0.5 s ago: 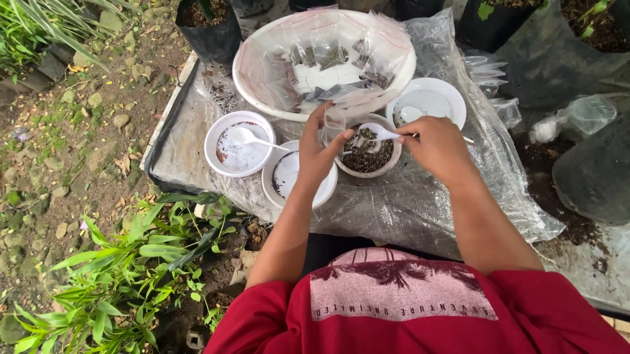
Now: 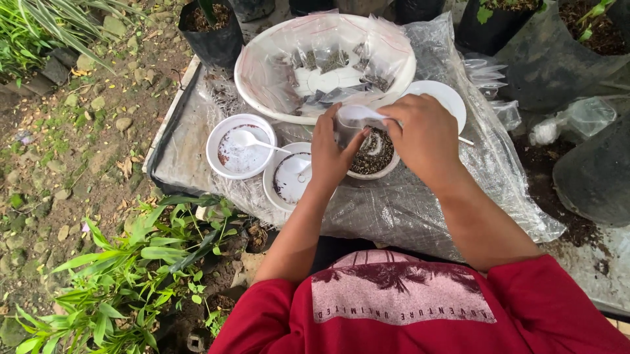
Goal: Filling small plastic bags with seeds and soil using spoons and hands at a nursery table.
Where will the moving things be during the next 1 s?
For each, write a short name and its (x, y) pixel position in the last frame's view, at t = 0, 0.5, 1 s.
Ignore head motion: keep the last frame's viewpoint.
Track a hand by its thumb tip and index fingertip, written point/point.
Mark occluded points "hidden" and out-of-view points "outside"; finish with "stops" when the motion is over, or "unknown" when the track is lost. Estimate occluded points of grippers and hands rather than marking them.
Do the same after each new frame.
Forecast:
small clear plastic bag: (348, 126) (348, 124) (389, 47)
white plastic spoon: (368, 113) (373, 140) (373, 140)
left hand: (370, 133)/(338, 104) (362, 135)/(337, 104) (343, 130)/(310, 98)
right hand: (389, 119)/(379, 115) (374, 122)/(366, 112) (389, 54)/(392, 27)

